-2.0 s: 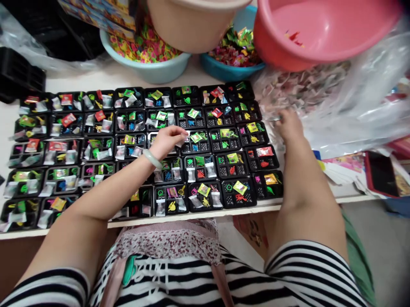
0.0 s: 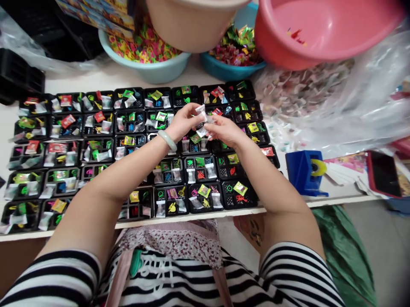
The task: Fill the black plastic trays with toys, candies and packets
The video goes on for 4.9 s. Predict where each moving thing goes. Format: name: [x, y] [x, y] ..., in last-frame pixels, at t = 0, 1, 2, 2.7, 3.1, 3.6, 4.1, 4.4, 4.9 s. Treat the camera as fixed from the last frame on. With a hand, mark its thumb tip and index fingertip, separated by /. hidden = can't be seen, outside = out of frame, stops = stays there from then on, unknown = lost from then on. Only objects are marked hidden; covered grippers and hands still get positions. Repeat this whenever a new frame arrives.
small white candy packet: hidden hidden hidden hidden hidden hidden [274, 119] [247, 113] [230, 118]
left hand: [205, 118]/[203, 111] [175, 121]/[180, 115] [186, 115]/[186, 110] [185, 121]/[182, 128] [197, 117]/[196, 122] [216, 116]/[214, 117] [218, 115]/[216, 116] [220, 115]/[220, 115] [233, 110]/[235, 106]
right hand: [199, 127]/[203, 123] [202, 122]/[206, 114] [228, 89]/[230, 81] [252, 101]/[252, 97] [211, 116]/[205, 110] [280, 130]/[279, 121] [277, 122]/[273, 119] [251, 114]/[245, 109] [252, 103]/[249, 98]

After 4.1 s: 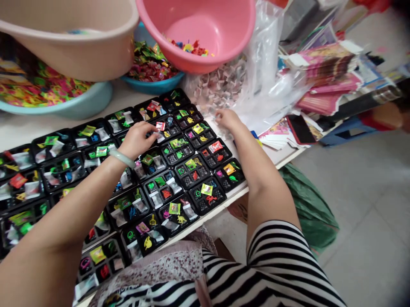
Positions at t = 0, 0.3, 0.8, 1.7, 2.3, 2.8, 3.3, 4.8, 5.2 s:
small white candy packet: [215, 118] [188, 121] [175, 130] stops
small white candy packet: hidden hidden hidden hidden hidden hidden hidden [205, 111] [199, 131]
left hand: [159, 134]/[159, 134] [163, 132]/[164, 132] [173, 124]/[174, 119] [172, 93]/[168, 94] [169, 101]/[170, 99] [198, 112]/[202, 112] [185, 106]/[186, 107] [199, 115]/[201, 111] [195, 131]/[196, 129]
right hand: [217, 120]/[214, 117] [190, 121]/[184, 118] [188, 112]/[184, 108] [203, 103]/[201, 103] [207, 94]/[204, 92] [213, 114]/[207, 109] [193, 110]/[192, 105] [207, 116]/[206, 108] [211, 119]/[212, 115]

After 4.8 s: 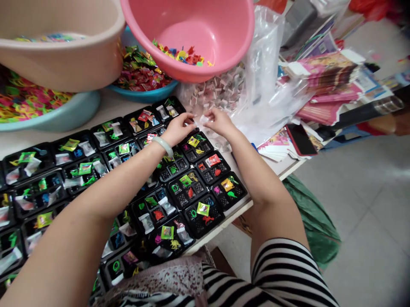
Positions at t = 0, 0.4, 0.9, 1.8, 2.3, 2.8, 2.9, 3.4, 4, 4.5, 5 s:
small white candy packet: [199, 121] [193, 144] hidden hidden hidden hidden hidden hidden hidden hidden hidden
small white candy packet: hidden hidden hidden hidden [225, 134] [198, 188] stops
small white candy packet: hidden hidden hidden hidden [195, 150] [180, 198] stops
small white candy packet: hidden hidden hidden hidden hidden hidden hidden hidden [187, 152] [161, 173] [163, 174]
small white candy packet: hidden hidden hidden hidden hidden hidden hidden hidden [194, 144] [182, 158] [191, 157]
left hand: [193, 127]/[195, 121] [189, 144]/[190, 142] [188, 146]/[189, 144] [219, 143]/[221, 140] [194, 145]/[196, 140] [178, 194]/[178, 191] [179, 190]/[177, 188] [189, 169]/[187, 170] [195, 158]/[187, 152] [161, 171]/[158, 169] [162, 169]/[160, 169]
right hand: [202, 126]/[201, 117] [206, 128]/[207, 124] [208, 136]/[206, 131] [228, 135]/[223, 130] [220, 144]/[221, 139] [197, 193]/[200, 187] [205, 178]/[207, 173] [224, 148]/[220, 138] [182, 152]/[185, 145] [180, 162]/[179, 159] [192, 136]/[194, 135]

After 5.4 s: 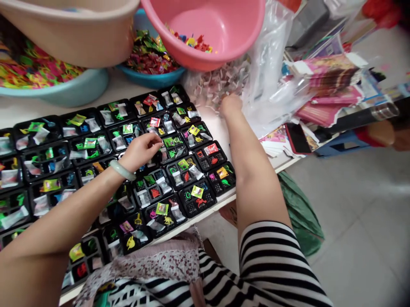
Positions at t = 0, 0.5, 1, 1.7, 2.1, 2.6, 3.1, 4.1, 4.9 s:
small white candy packet: hidden [228, 100] [226, 151] [215, 173] [215, 172] [224, 156] [206, 189] [211, 197] [211, 197]
left hand: [163, 144]/[161, 146] [170, 143]/[170, 144] [206, 149]/[207, 150] [206, 169]/[208, 168] [206, 168]/[207, 166] [207, 156]/[206, 156] [202, 189]/[208, 183] [198, 215]/[201, 214] [173, 166]/[174, 167]
right hand: [215, 96]/[219, 100] [224, 103]/[224, 101] [221, 151]/[220, 150] [217, 175]/[215, 166] [217, 176]/[214, 170] [220, 158]/[225, 151] [201, 193]/[197, 175] [212, 180]/[210, 176] [231, 93]/[226, 87]

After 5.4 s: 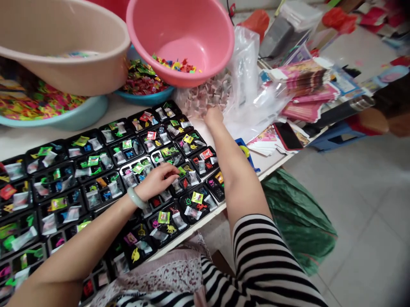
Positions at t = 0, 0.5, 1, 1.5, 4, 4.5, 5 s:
small white candy packet: hidden [228, 151] [221, 190] [232, 178] hidden hidden hidden
left hand: [177, 175]/[178, 176] [185, 173]/[184, 172] [187, 186]/[185, 184] [162, 200]/[162, 196] outside unknown
right hand: [204, 115]/[205, 110] [220, 155]/[224, 149] [223, 194]/[225, 190] [231, 180]/[231, 175] unknown

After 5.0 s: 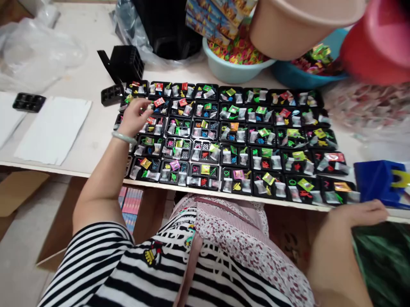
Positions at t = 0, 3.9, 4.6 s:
right hand: [395, 203]/[373, 208] outside outside

